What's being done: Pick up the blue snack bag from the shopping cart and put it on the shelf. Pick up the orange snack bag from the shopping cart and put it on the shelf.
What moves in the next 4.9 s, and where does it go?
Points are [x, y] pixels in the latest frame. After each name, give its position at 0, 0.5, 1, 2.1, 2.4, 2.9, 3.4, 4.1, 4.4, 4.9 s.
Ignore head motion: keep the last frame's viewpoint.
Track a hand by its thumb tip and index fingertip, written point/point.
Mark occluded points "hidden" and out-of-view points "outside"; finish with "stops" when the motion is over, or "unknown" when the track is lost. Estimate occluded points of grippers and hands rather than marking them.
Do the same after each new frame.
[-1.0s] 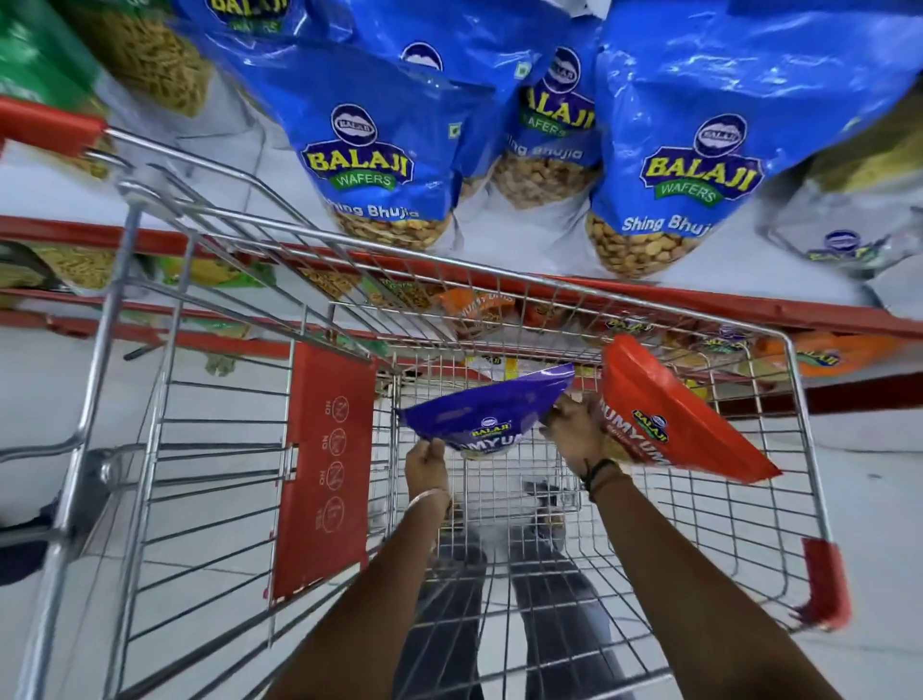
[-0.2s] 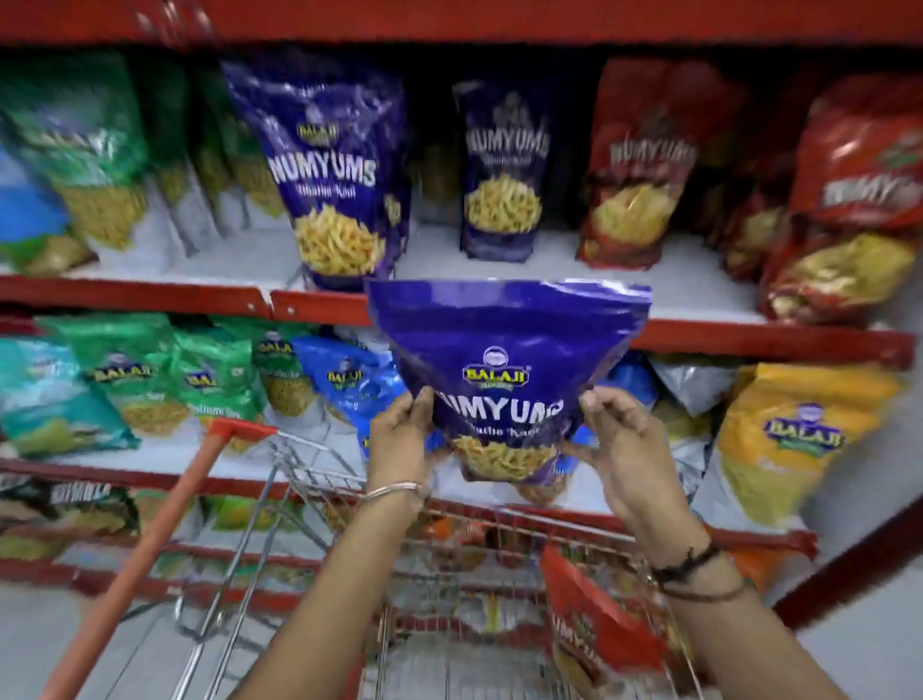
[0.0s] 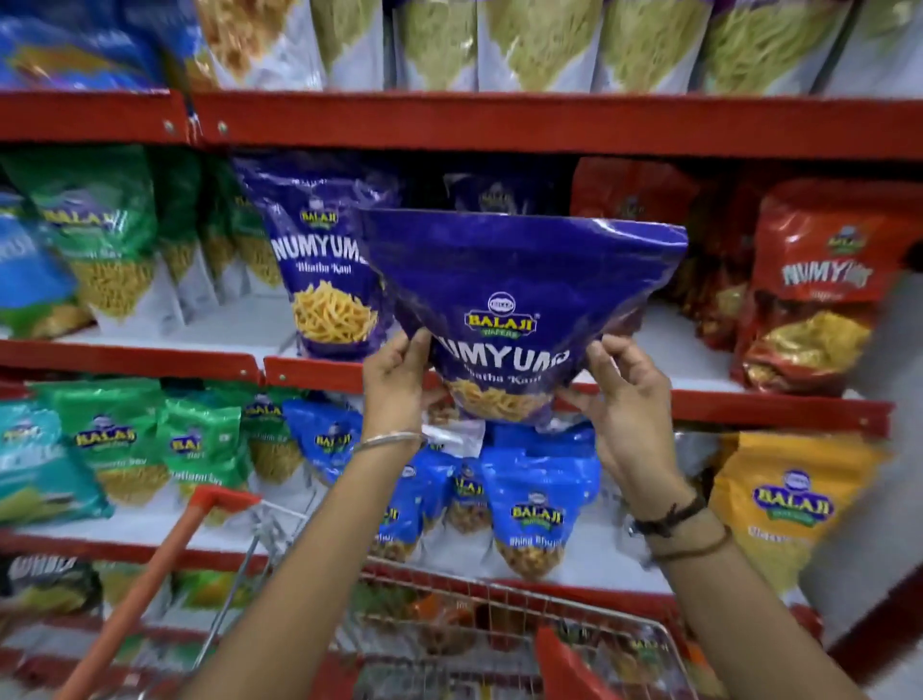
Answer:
dark blue Numyums snack bag: [508, 315] [494, 271] [440, 289] stops
orange Numyums snack bag: [571, 673] [571, 673] [571, 673] [571, 673] outside outside [624, 624] [704, 279] [653, 268] [640, 263]
left hand: [429, 332]/[443, 336] [441, 266]/[441, 273] [433, 286]/[444, 283] [525, 603]/[526, 581] [544, 698]/[540, 644] [531, 698]/outside [563, 625]/[566, 618] [619, 304]/[622, 287] [597, 282]/[596, 284] [588, 292]/[586, 292]
right hand: [590, 342]/[586, 347] [543, 274]/[540, 273] [554, 281]/[530, 295] [638, 651]/[654, 621] outside outside [688, 678]/[697, 682] [776, 311]/[785, 324] [702, 290]/[714, 293] [702, 294]/[670, 309]

